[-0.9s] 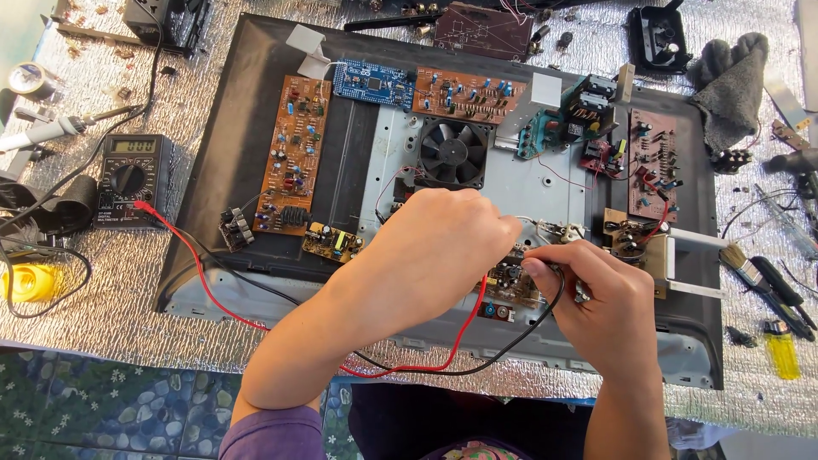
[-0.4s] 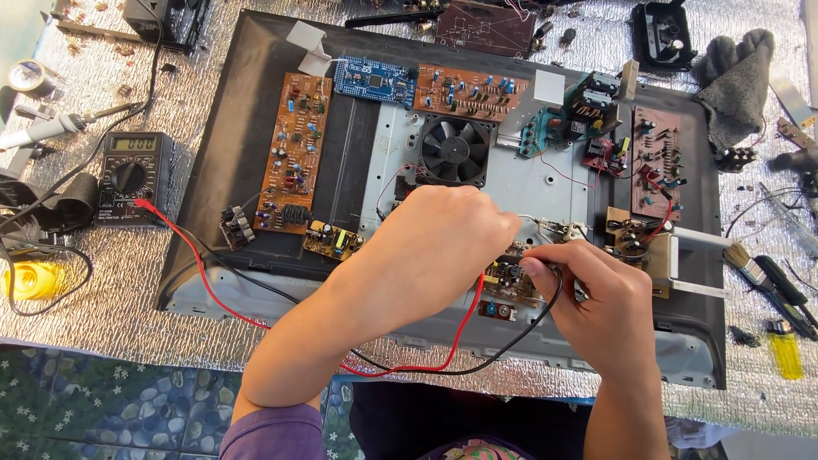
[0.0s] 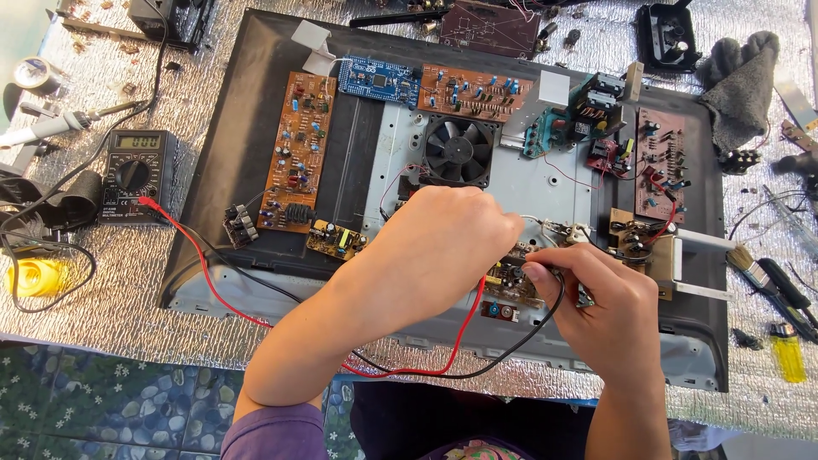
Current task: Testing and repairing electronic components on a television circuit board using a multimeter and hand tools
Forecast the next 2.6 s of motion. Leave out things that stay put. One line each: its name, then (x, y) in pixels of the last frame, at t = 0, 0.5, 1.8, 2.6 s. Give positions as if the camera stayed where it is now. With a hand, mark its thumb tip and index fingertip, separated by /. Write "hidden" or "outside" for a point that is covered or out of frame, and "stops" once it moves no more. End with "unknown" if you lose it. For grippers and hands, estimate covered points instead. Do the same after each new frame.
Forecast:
red multimeter probe with lead: (482, 286) (488, 322) (502, 318) (496, 332)
black multimeter probe with lead: (553, 270) (574, 292) (577, 287) (616, 336)
left hand: (485, 251)/(485, 240) (504, 274)/(499, 267) (520, 271)/(516, 266) (521, 305)/(516, 298)
right hand: (529, 273)/(534, 262) (560, 296)/(566, 289) (552, 286)/(558, 276) (582, 328)/(594, 314)

